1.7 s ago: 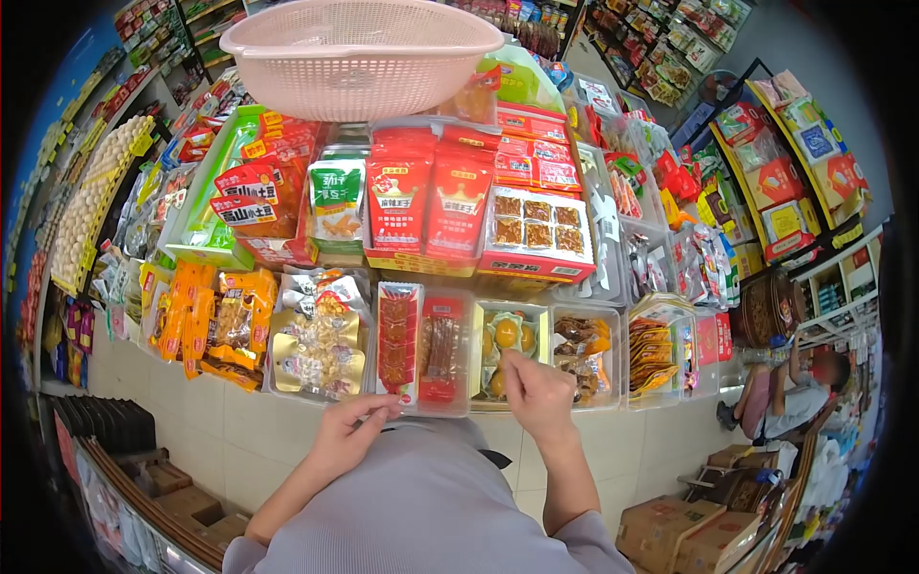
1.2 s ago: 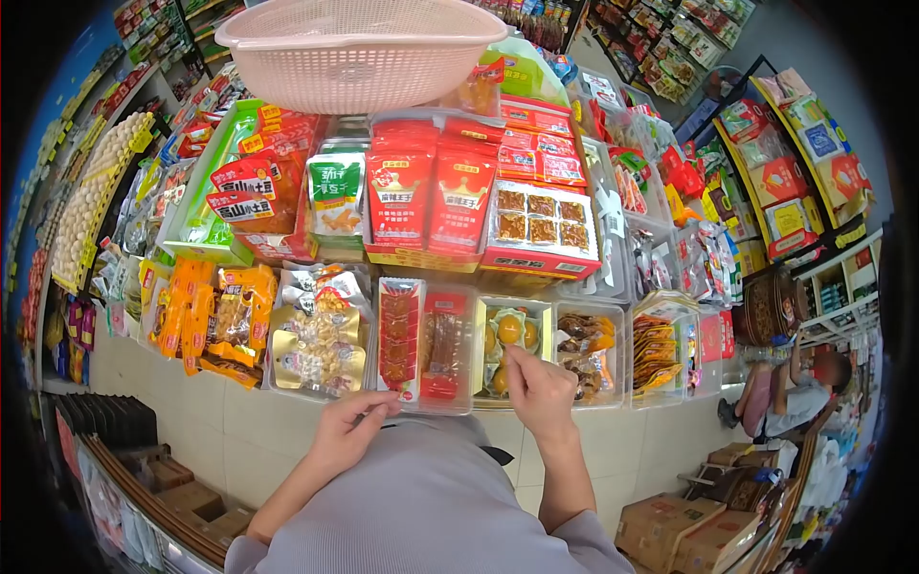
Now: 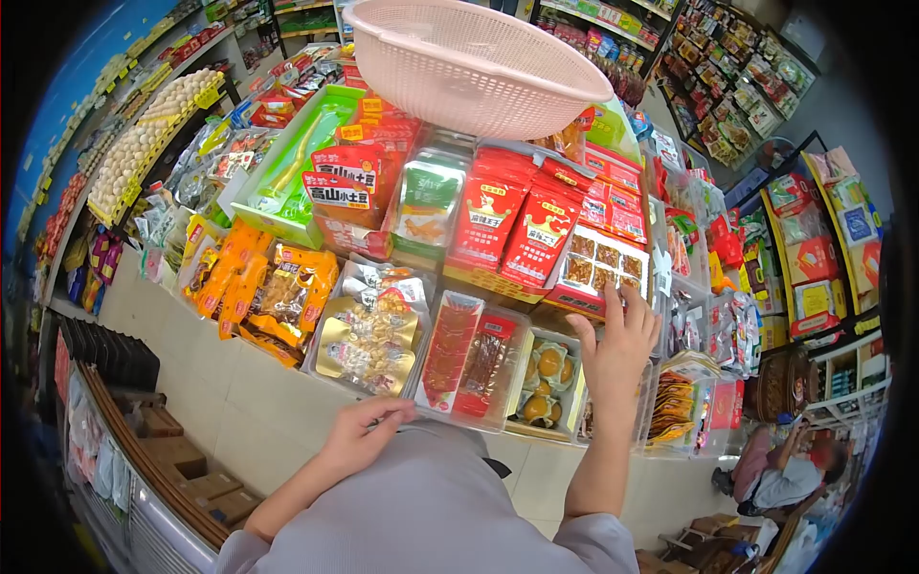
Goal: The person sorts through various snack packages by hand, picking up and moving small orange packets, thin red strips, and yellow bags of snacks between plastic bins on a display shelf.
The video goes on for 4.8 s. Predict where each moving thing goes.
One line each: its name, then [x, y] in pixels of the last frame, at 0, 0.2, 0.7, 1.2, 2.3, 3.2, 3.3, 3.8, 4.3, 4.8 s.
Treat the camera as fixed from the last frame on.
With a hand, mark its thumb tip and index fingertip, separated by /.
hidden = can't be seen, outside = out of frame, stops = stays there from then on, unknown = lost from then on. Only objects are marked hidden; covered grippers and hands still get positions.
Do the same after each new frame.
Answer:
left hand: [398, 415]/[410, 405] [393, 416]/[407, 406] [388, 417]/[402, 407] [384, 425]/[398, 413] [379, 421]/[392, 409] [374, 416]/[386, 406] [372, 415]/[385, 405] [345, 404]/[357, 394] [285, 381]/[296, 374] [271, 371]/[284, 363]
right hand: [571, 318]/[611, 289] [570, 321]/[609, 294] [556, 311]/[583, 277] [559, 229]/[579, 186] [553, 215]/[577, 177] [542, 205]/[535, 170] [543, 206]/[539, 169] [508, 258]/[510, 232] [435, 214]/[434, 170] [424, 226]/[425, 203]

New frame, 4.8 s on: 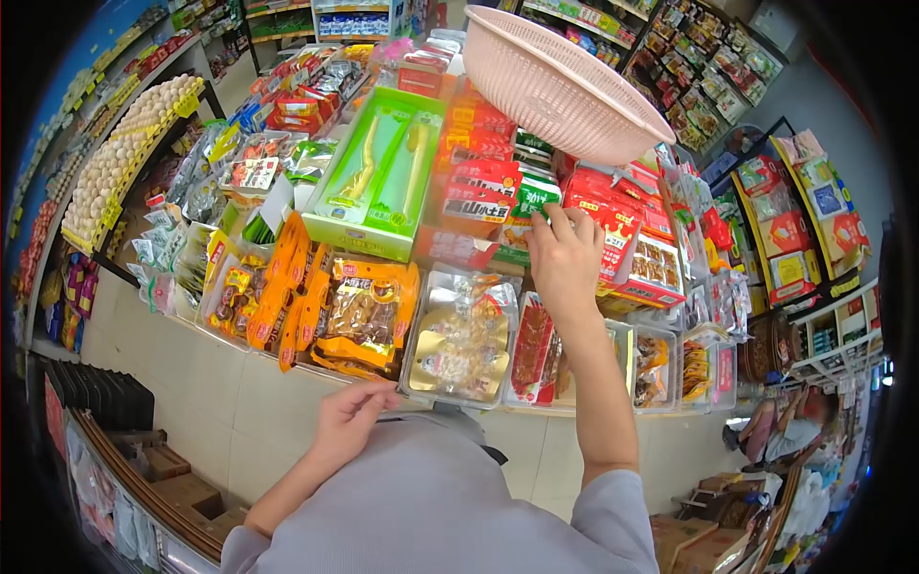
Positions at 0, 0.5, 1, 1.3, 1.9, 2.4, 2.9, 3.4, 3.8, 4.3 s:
left hand: [380, 397]/[392, 386] [381, 400]/[391, 388] [354, 403]/[364, 389] [339, 401]/[350, 388] [298, 398]/[309, 386] [282, 396]/[293, 386] [255, 394]/[264, 384] [269, 392]/[279, 383] [275, 376]/[282, 364] [289, 390]/[296, 378]
right hand: [539, 237]/[541, 216] [490, 212]/[495, 168] [500, 225]/[513, 208] [501, 230]/[506, 198] [496, 216]/[503, 171] [487, 221]/[486, 163] [363, 384]/[355, 371] [386, 374]/[387, 363] [369, 388]/[364, 372] [365, 382]/[365, 365]

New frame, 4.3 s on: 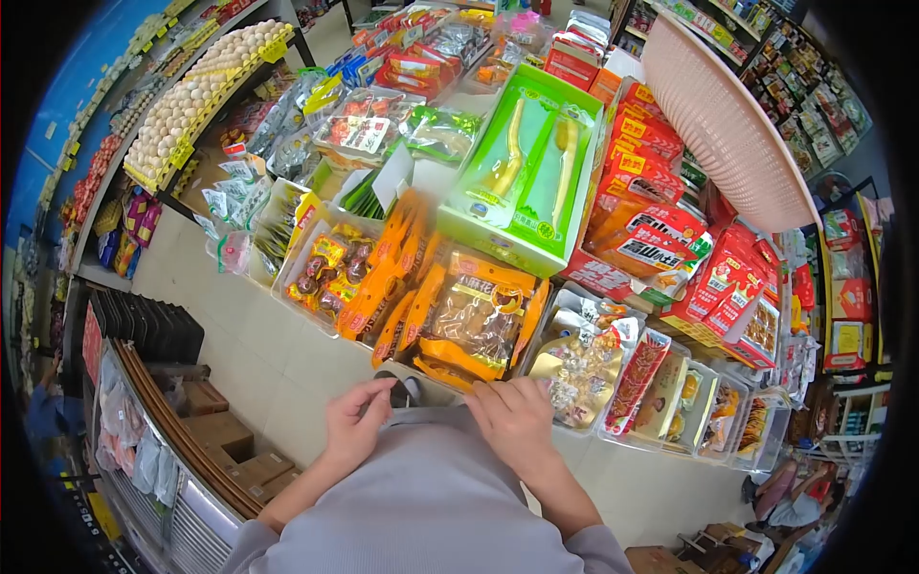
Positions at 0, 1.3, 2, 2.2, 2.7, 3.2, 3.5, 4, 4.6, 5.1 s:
left hand: [383, 395]/[392, 383] [288, 323]/[298, 312] [295, 319]/[303, 308] [295, 316]/[305, 306] [299, 317]/[309, 308] [303, 318]/[312, 309] [301, 318]/[311, 310] [304, 321]/[312, 311] [322, 325]/[332, 315] [320, 326]/[331, 317]
right hand: [473, 401]/[479, 385] [371, 356]/[387, 346] [378, 303]/[385, 288] [356, 309]/[366, 288] [376, 307]/[384, 298] [388, 318]/[395, 316] [387, 313]/[393, 305] [448, 336]/[457, 322] [469, 391]/[468, 380] [464, 384]/[457, 371]

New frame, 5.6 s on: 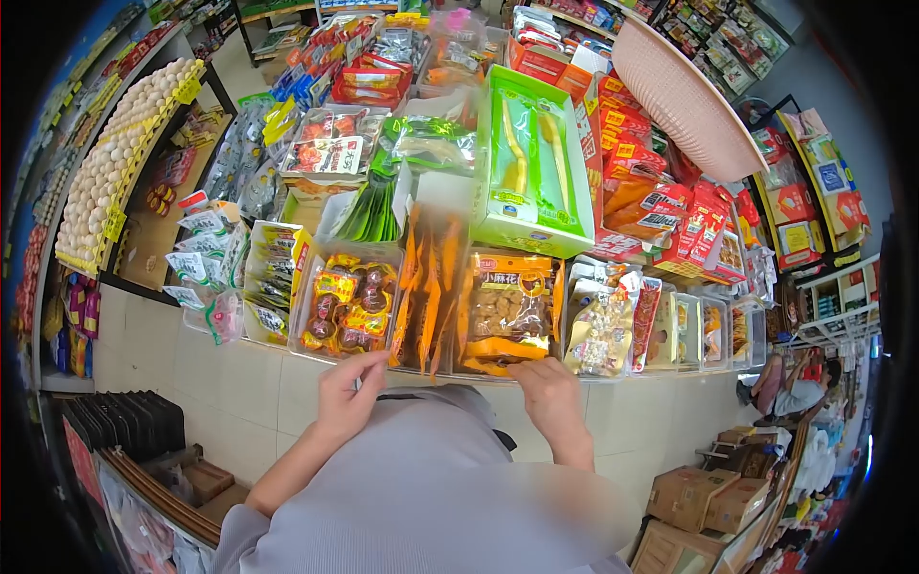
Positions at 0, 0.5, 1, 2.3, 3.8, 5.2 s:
right hand: [518, 377]/[516, 369] [454, 343]/[474, 333] [480, 331]/[481, 325] [576, 323]/[578, 316] [489, 345]/[532, 301] [446, 338]/[446, 327]

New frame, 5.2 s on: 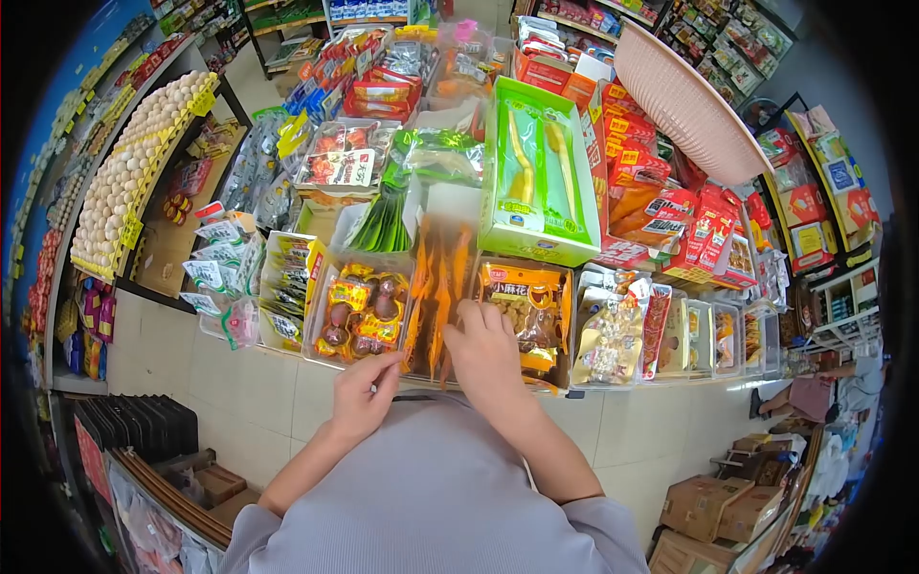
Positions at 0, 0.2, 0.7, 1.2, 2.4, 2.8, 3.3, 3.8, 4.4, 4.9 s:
orange bag of fried dough twists: [523, 310] [523, 310] [528, 314] [530, 313] [398, 318] [476, 338] [474, 350] [468, 355] [473, 345] [464, 345]
left hand: [395, 368]/[397, 354] [392, 367]/[392, 353] [386, 368]/[389, 354] [369, 368]/[370, 355] [389, 355]/[403, 326] [443, 343]/[455, 343] [465, 363]/[471, 341] [456, 382]/[460, 344] [440, 375]/[445, 324] [464, 381]/[442, 312]
right hand: [455, 346]/[455, 334] [470, 346]/[467, 338] [465, 286]/[465, 284] [466, 283]/[477, 280] [484, 374]/[516, 319] [500, 392]/[530, 337] [502, 383]/[520, 341] [509, 361]/[529, 358] [509, 345]/[521, 342] [481, 372]/[485, 345]

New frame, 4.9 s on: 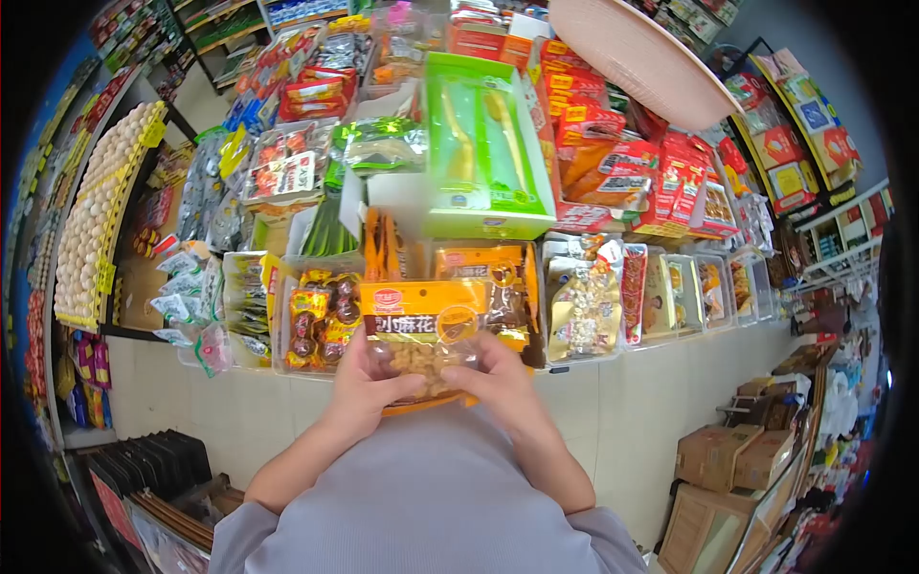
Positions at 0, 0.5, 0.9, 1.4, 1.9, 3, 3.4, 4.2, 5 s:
orange bag of fried dough twists: [421, 342] [440, 344] [477, 318] [483, 297] [486, 293] [485, 297] [483, 297] [487, 299] [475, 304]
left hand: [423, 380]/[393, 311] [434, 380]/[417, 320] [448, 362]/[429, 308] [470, 359]/[471, 318] [489, 354]/[489, 314] [495, 343]/[511, 298] [494, 340]/[507, 293] [483, 334]/[513, 298] [359, 395]/[358, 372]
right hand: [440, 368]/[444, 337] [450, 375]/[465, 344] [499, 338]/[516, 301] [511, 330]/[533, 293] [499, 341]/[513, 308] [517, 359]/[535, 350] [528, 354]/[540, 343] [539, 368]/[534, 353] [512, 370]/[512, 349]

